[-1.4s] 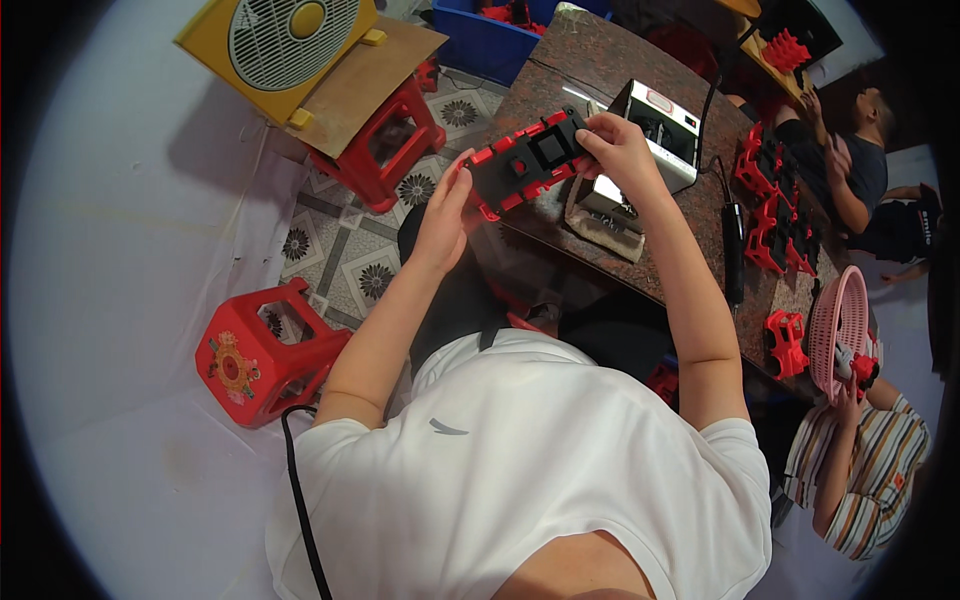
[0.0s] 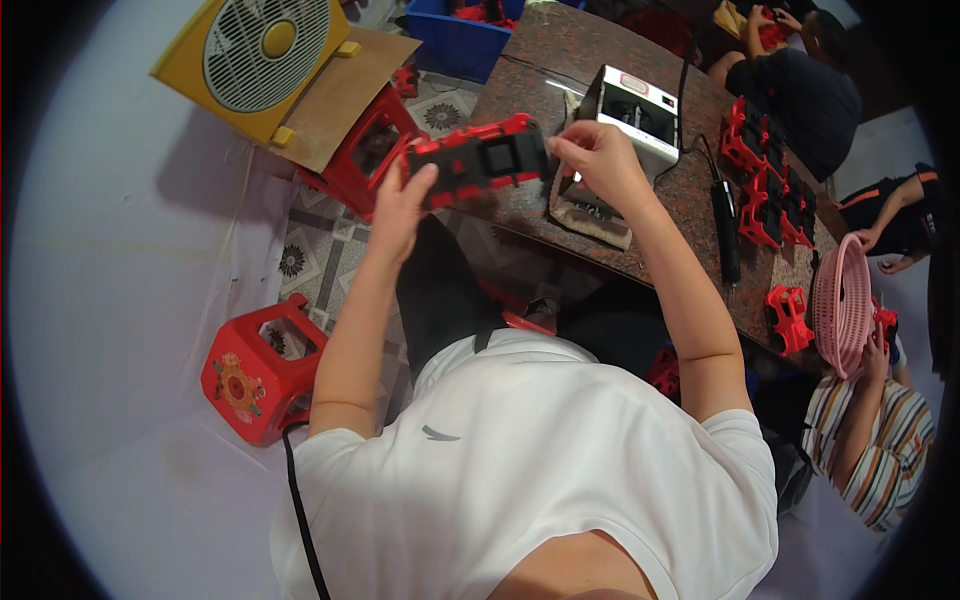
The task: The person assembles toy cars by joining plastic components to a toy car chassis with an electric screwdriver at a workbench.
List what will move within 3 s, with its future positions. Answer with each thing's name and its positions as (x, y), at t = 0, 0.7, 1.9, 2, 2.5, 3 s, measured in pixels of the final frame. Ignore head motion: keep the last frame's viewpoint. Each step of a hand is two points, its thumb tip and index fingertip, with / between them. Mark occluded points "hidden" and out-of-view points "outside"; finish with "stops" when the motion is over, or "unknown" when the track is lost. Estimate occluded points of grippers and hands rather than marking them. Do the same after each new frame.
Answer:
red and black toy car chassis: (478, 160) (492, 161) (492, 161) (493, 162) (474, 182) (498, 158)
left hand: (429, 164)/(424, 141) (436, 160)/(438, 142) (453, 164)/(446, 146) (453, 164)/(446, 144) (426, 164)/(433, 140) (500, 112)/(499, 106)
right hand: (556, 140)/(559, 144) (556, 152)/(565, 154) (555, 155)/(563, 159) (555, 156)/(562, 160) (531, 158)/(543, 161) (520, 190)/(523, 193)

